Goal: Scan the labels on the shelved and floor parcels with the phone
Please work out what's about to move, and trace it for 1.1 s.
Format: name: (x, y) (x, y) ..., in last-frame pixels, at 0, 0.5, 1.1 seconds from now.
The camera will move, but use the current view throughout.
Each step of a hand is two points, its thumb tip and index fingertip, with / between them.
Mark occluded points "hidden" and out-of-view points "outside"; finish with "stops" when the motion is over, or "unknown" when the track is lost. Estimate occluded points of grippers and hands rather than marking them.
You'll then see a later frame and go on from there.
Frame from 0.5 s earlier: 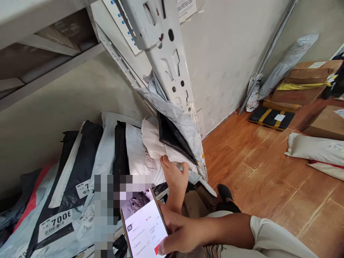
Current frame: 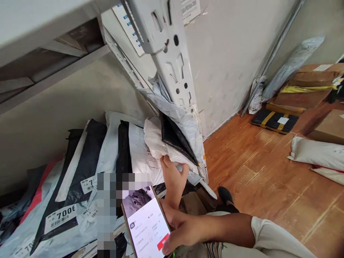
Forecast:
smartphone: (146, 224) (158, 229) (195, 203)
cream-white mailer parcel: (159, 142) (152, 152) (152, 152)
pale grey mailer parcel: (140, 154) (132, 147) (129, 160)
left hand: (181, 164)/(169, 154) (149, 151)/(141, 147) (143, 176)/(145, 172)
right hand: outside/(141, 212) outside/(154, 199) (209, 217)/(190, 186)

